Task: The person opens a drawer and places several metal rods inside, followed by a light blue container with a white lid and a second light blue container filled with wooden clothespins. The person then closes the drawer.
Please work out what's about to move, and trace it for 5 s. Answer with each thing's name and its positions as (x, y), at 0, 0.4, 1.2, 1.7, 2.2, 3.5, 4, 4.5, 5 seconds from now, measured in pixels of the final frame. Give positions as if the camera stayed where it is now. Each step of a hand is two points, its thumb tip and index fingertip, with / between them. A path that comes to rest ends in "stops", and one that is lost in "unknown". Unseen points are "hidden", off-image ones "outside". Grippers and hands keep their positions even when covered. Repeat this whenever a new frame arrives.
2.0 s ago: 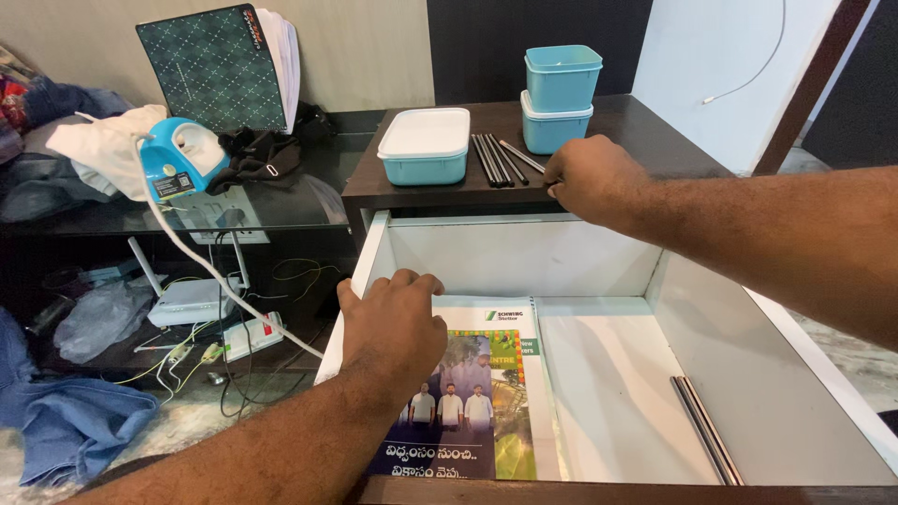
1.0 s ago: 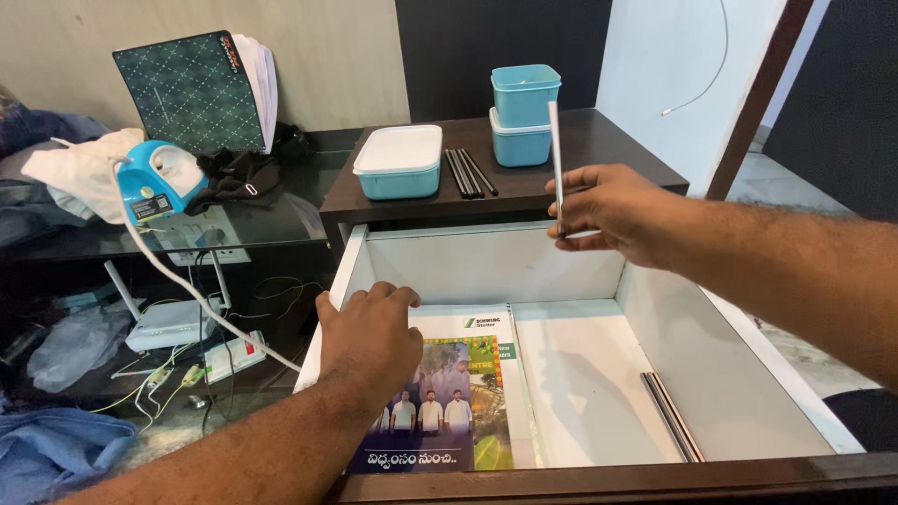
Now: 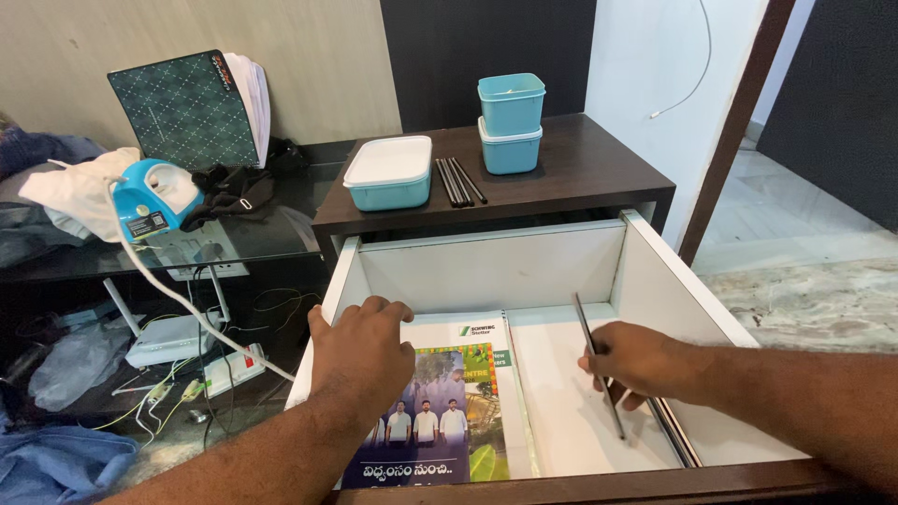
metal rod: (599, 365) (622, 396) (652, 438) (664, 448) (678, 454) (653, 432) stops
left hand: (399, 350)/(402, 321) (398, 345)/(400, 317) (396, 343)/(400, 316) (398, 343)/(400, 317) (400, 344)/(402, 318) (400, 342)/(402, 316) (399, 345)/(403, 327) (398, 345)/(409, 354) (400, 344)/(409, 354)
right hand: (581, 361)/(595, 374) (597, 375)/(595, 330) (624, 413)/(615, 376) (647, 428)/(645, 392) (665, 452)/(651, 399) (582, 363)/(575, 346) (504, 215)/(500, 207) (485, 229)/(483, 201) (496, 226)/(500, 203)

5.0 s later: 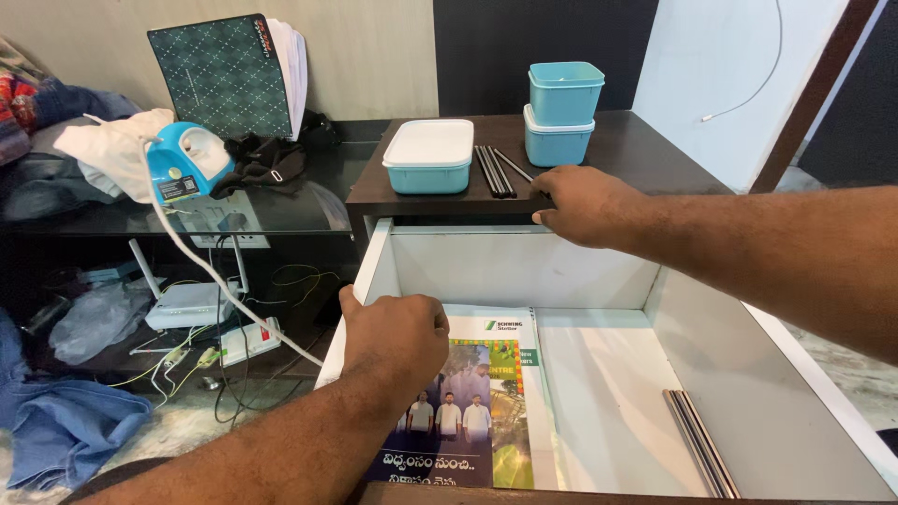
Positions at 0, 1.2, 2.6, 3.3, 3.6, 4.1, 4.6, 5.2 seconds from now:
metal rod: (516, 168) (567, 195) (649, 420) (649, 409) (662, 417) (677, 445) (697, 472) (707, 477)
right hand: (535, 221)/(540, 198) (601, 232)/(596, 210) (640, 416)/(641, 407) (632, 418)/(647, 343) (640, 430)/(637, 331) (659, 447)/(640, 382) (679, 465)/(659, 397) (688, 469)/(670, 409)

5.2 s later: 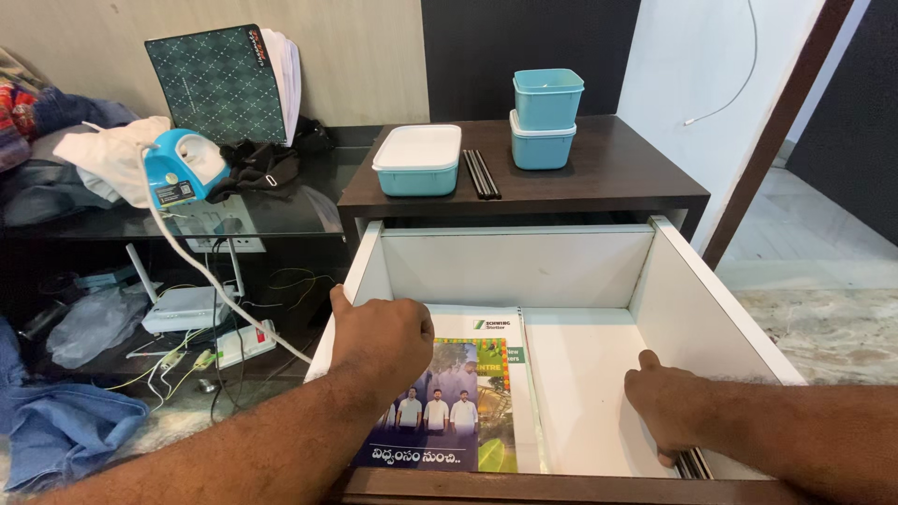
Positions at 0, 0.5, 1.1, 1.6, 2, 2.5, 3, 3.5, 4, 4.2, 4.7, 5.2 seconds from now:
metal rod: (682, 464) (667, 442) stops
metal rod: (488, 174) (488, 174) (488, 174) (488, 174) (488, 176) (507, 181) (520, 181) (564, 184) (549, 326) (561, 339) (575, 391) (599, 418)
left hand: (415, 335)/(418, 351) (415, 332)/(419, 349) (421, 331)/(425, 320) (437, 288)/(402, 224) (439, 288)/(404, 231) (436, 309)/(424, 288) (429, 315)/(424, 296) (432, 324)/(436, 297) (454, 339)/(460, 337) (467, 350)/(474, 343) (541, 330)/(515, 289) (592, 385)/(576, 356)
right hand: (672, 463)/(655, 406) (632, 428)/(629, 375) (546, 260)/(548, 255) (504, 205)/(498, 180) (504, 217)/(503, 193) (526, 219)/(524, 195) (554, 209)/(552, 211) (593, 236)/(585, 215) (559, 352)/(569, 367) (567, 367)/(579, 383) (581, 430)/(582, 423) (592, 421)/(593, 417)

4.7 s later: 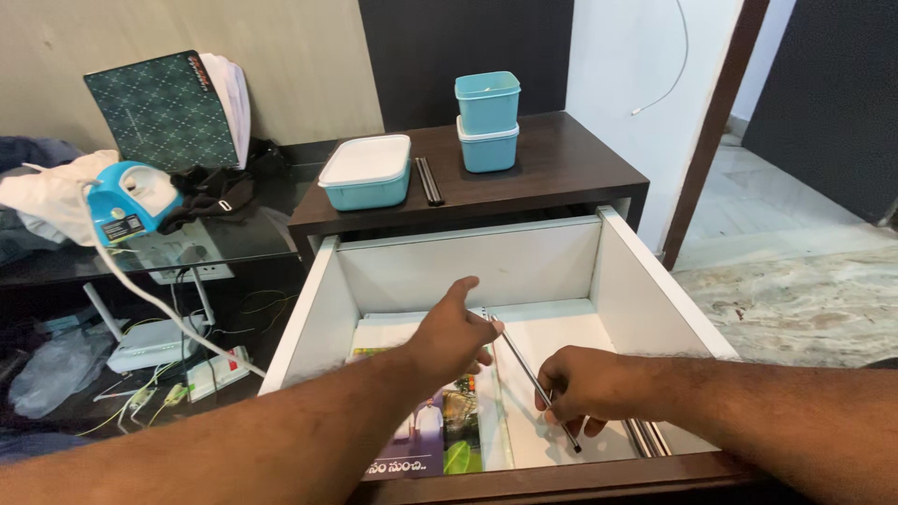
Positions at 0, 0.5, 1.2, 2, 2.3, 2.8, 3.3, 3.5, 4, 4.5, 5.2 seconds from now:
metal rod: (535, 383) (564, 404) (615, 429) (631, 450) (634, 450) (617, 435) stops
left hand: (500, 326)/(474, 287) (553, 374)/(540, 347) (548, 396)/(538, 373) (545, 394)/(536, 371) (539, 385)/(531, 366) (495, 324)/(498, 319) (445, 239)/(425, 204) (448, 242)/(425, 193) (441, 221)/(426, 198) (437, 210)/(432, 199) (397, 230)/(391, 228)
right hand: (547, 420)/(548, 413) (559, 410)/(562, 406) (597, 411)/(588, 368) (630, 446)/(614, 393) (634, 448)/(617, 394) (583, 385)/(568, 360) (550, 362)/(540, 356) (553, 363)/(543, 359) (554, 364)/(545, 362) (557, 368)/(547, 369) (543, 361)/(532, 356)

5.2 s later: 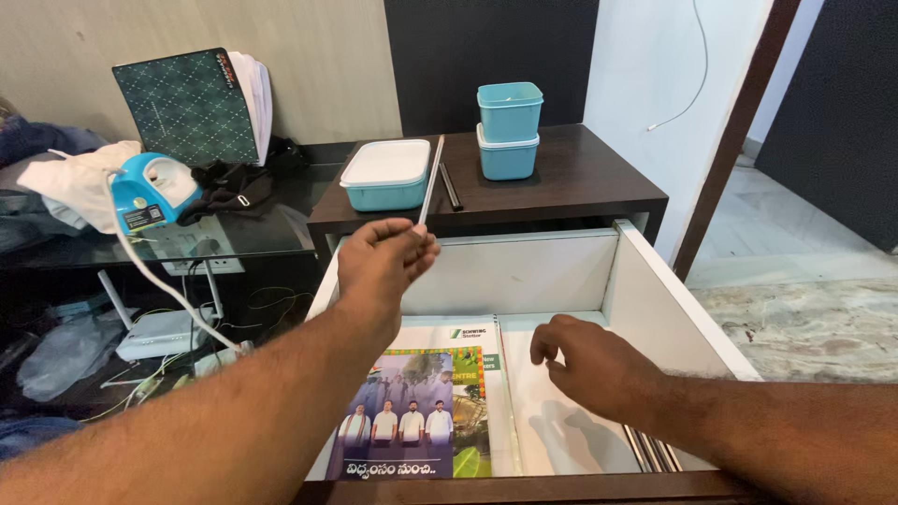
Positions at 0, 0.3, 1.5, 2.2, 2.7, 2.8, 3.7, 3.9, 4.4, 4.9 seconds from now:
metal rod: (431, 187) (448, 220) (571, 347) (615, 414) (618, 426) (618, 426) (624, 435) (624, 436) (624, 433) (617, 433)
left hand: (419, 232)/(413, 230) (431, 284)/(437, 274) (489, 364)/(488, 351) (479, 389)/(478, 380) stops
right hand: (557, 370)/(546, 365) (533, 357)/(525, 345) (559, 308)/(569, 282) (598, 403)/(593, 362) (606, 420)/(604, 379) (607, 421)/(605, 379) (615, 428)/(618, 385) (613, 426)/(620, 386) (621, 398)/(623, 382) (605, 362)/(613, 358)

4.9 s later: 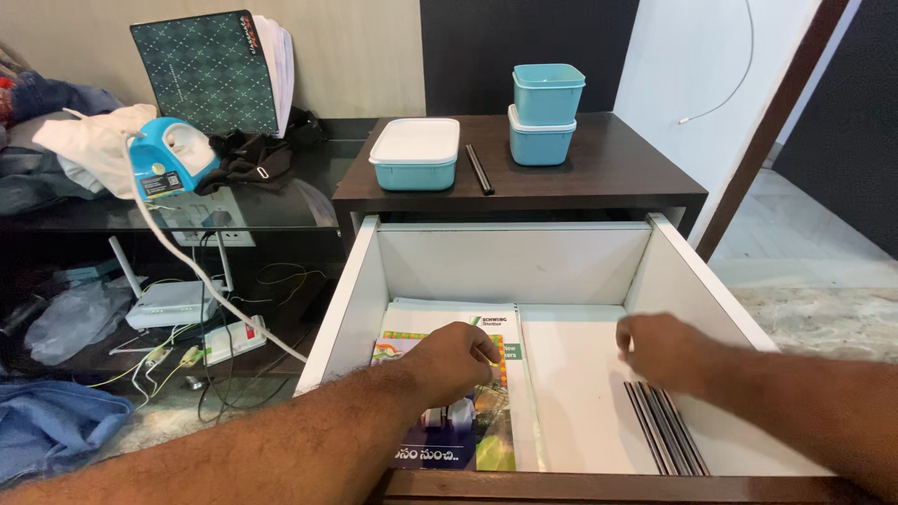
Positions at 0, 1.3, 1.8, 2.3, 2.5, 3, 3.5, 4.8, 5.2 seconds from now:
metal rod: (481, 168) (481, 168) (479, 170) (490, 169) (504, 170) (543, 181) (558, 239) (512, 360) (561, 375)
left hand: (490, 377)/(491, 367) (476, 284)/(443, 230) (485, 294)/(459, 248) (485, 298)/(462, 257) (486, 300)/(463, 259) (484, 304)/(466, 268) (488, 317)/(482, 301) (526, 328)/(506, 360) (506, 337)/(496, 355)
right hand: (622, 359)/(628, 355) (492, 224)/(482, 188) (503, 231)/(495, 188) (515, 225)/(509, 193) (534, 216)/(534, 202) (577, 204)/(575, 205) (568, 286)/(566, 283) (507, 287)/(511, 277) (553, 310)/(560, 302)

